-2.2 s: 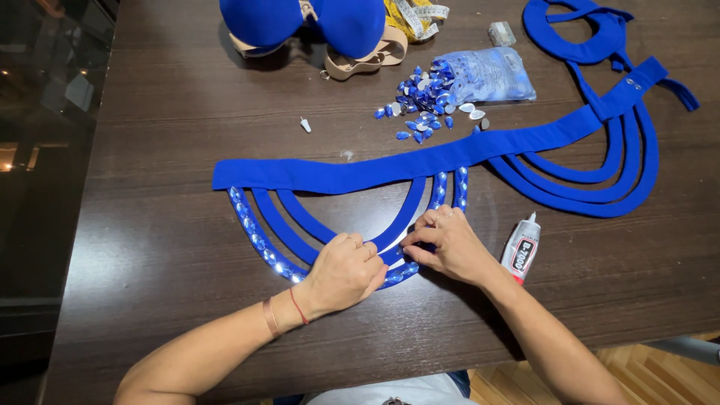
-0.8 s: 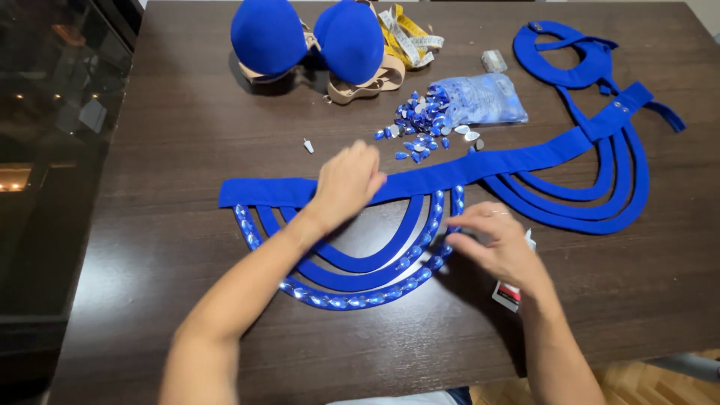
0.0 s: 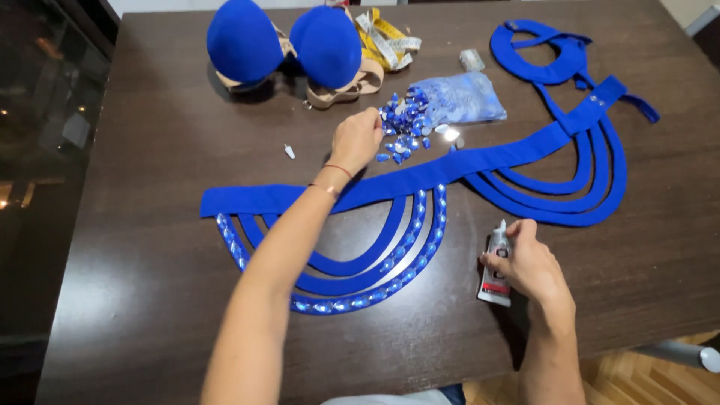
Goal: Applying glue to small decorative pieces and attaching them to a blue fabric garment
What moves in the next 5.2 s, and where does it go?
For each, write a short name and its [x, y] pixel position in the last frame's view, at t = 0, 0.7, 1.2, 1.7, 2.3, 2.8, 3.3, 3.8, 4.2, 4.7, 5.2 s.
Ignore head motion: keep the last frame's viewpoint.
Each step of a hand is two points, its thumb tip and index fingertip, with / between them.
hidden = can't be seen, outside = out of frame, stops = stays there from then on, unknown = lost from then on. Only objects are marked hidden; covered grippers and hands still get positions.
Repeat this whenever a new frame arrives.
glue tube: [496, 268] [494, 228] [500, 219] [485, 258] [475, 231] [468, 242] [468, 241] [467, 246] [471, 245] [474, 248] [476, 249]
blue teardrop rhinestone: hidden [383, 218] [400, 233] [401, 245] [404, 253] stops
left hand: [377, 128]/[375, 128] [378, 224]/[383, 208] [396, 239]/[401, 219] [396, 252]/[387, 212] [401, 265]/[390, 232] [405, 268]/[397, 239] [409, 267]/[408, 245] stops
right hand: [484, 261]/[510, 236] [499, 247]/[499, 203] [523, 209]/[497, 212] [463, 248]/[479, 244] [548, 195]/[503, 222] [537, 205]/[494, 236] [535, 206]/[491, 235] [537, 210]/[489, 243] [540, 210]/[492, 241] [544, 213]/[495, 246] [545, 214]/[497, 248]

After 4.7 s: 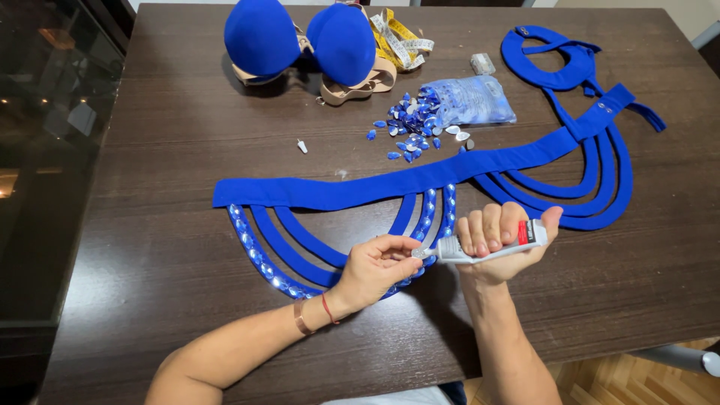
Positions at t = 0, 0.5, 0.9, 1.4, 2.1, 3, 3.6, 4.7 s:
glue tube: [491, 244] [492, 245] [496, 242] [518, 237] [501, 259] stops
blue teardrop rhinestone: [420, 253] [419, 252] [421, 252] [419, 251] [425, 253] [411, 251] hidden [381, 271]
left hand: [420, 263]/[418, 243] [419, 262]/[417, 242] [419, 263]/[418, 242] [417, 262]/[417, 245] [423, 261]/[418, 242] [409, 262]/[409, 250] [398, 253]/[400, 248] [384, 277]/[375, 272]
right hand: [559, 212]/[509, 244] [560, 214]/[511, 245] [565, 212]/[515, 242] [595, 215]/[533, 235] [450, 247]/[434, 243] [409, 259]/[424, 240] [406, 253]/[433, 237] [420, 276]/[402, 267]

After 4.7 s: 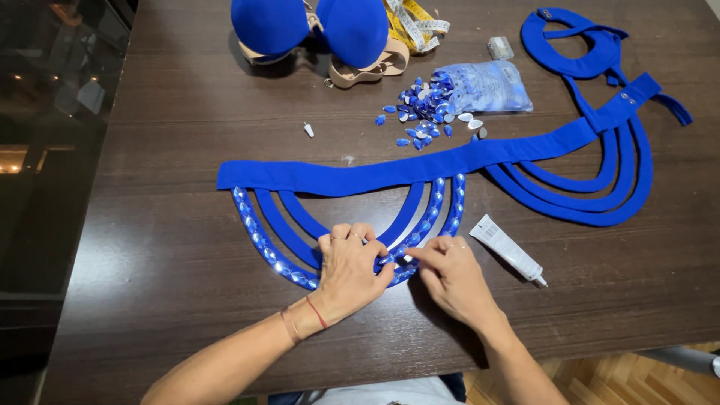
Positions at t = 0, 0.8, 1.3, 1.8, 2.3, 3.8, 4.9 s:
glue tube: [507, 250] [507, 250] [507, 250] [507, 250] [507, 250] [505, 239] [551, 217]
left hand: [389, 265]/[380, 259] [378, 268]/[375, 255] [381, 267]/[377, 265] [379, 268]/[374, 264] [382, 265]/[376, 266] [405, 150]/[403, 135] [417, 125]/[422, 130]
right hand: [425, 265]/[407, 255] [426, 261]/[411, 248] [450, 240]/[445, 225] [404, 275]/[397, 267] [404, 275]/[397, 264] [488, 231]/[496, 214] [543, 232]/[542, 226]

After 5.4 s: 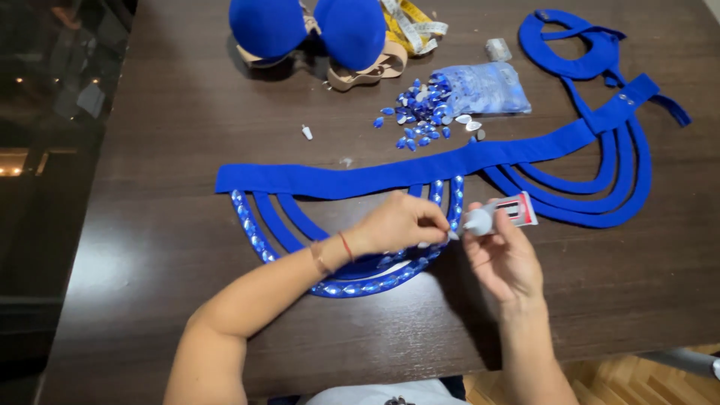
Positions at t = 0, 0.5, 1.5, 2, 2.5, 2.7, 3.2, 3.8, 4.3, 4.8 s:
glue tube: [498, 215] [476, 213] [503, 248] [506, 251] [510, 250] [513, 251] [515, 251] [535, 244] [528, 254] [502, 255]
blue teardrop rhinestone: [451, 235] [442, 232] [424, 227] [423, 226] [422, 227] [423, 227] [422, 226] [420, 225] [391, 233] hidden
left hand: [441, 236]/[447, 230] [432, 244]/[435, 223] [426, 242]/[418, 194] [425, 241]/[418, 194] [425, 241]/[418, 195] [426, 240]/[418, 194] [424, 240]/[416, 193] [420, 240]/[408, 196] [394, 241]/[385, 227] [368, 271]/[369, 266]
right hand: [501, 212]/[486, 203] [476, 211]/[463, 196] [465, 238]/[486, 233] [464, 238]/[487, 234] [470, 233]/[492, 231] [468, 234]/[492, 232] [473, 235]/[495, 233] [499, 233]/[518, 221] [548, 284]/[510, 224] [479, 273]/[496, 224]

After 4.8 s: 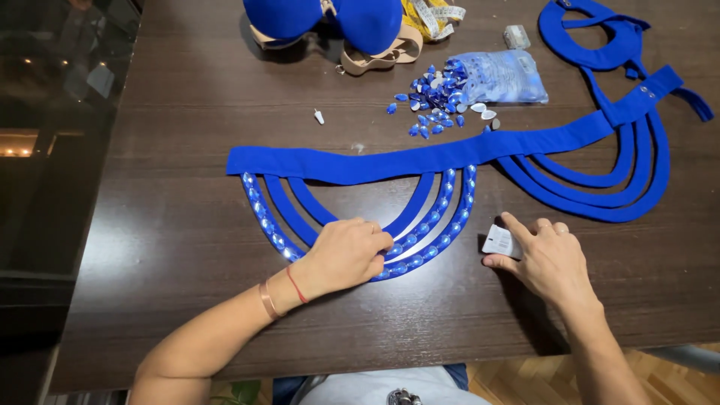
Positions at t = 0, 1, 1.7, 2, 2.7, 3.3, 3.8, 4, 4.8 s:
glue tube: [512, 245] [517, 239] [517, 239] [517, 239] [517, 239] [516, 236] [520, 223] [556, 197] [514, 227]
left hand: [377, 256]/[378, 251] [374, 251]/[382, 233] [367, 254]/[374, 233] [362, 243]/[365, 246] [363, 225]/[364, 220] [410, 100]/[415, 95] [415, 91]/[420, 99] [416, 90]/[422, 96] [467, 255]/[475, 240]
right hand: [488, 263]/[507, 214] [393, 308]/[392, 257] [381, 310]/[379, 253] [417, 258]/[411, 234] [394, 269]/[377, 254] [515, 260]/[516, 227] [534, 233]/[517, 221] [565, 221]/[558, 202] [519, 227]/[506, 217]

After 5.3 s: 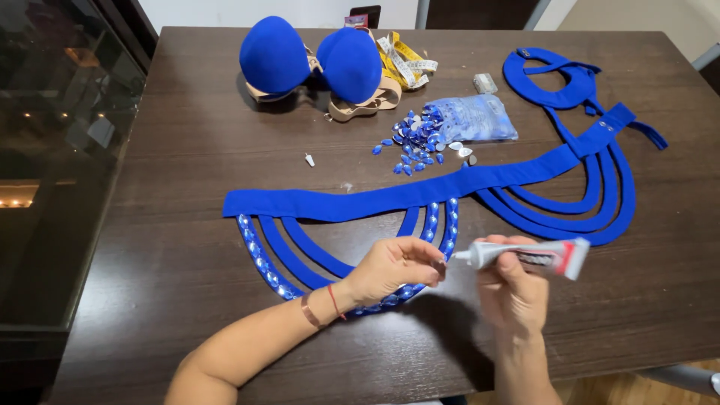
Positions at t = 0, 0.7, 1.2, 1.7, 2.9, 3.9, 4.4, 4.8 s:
glue tube: [524, 255] [512, 283] [516, 287] [517, 289] [531, 284] [499, 271] [497, 273] [492, 276]
blue teardrop rhinestone: [439, 267] [436, 257] [436, 259] [436, 256] [433, 254] [377, 266] hidden hidden
left hand: [438, 279]/[443, 261] [433, 270]/[437, 251] [434, 272]/[438, 252] [432, 269]/[436, 249] [430, 265]/[431, 249] [372, 273]/[381, 263] [350, 292]/[347, 294] [351, 292]/[345, 296]
right hand: [503, 259]/[511, 240] [471, 272]/[480, 263] [477, 265]/[480, 258] [475, 267]/[479, 262] [480, 267]/[493, 260] [527, 256]/[490, 243] [506, 284]/[493, 250] [482, 301]/[493, 250]

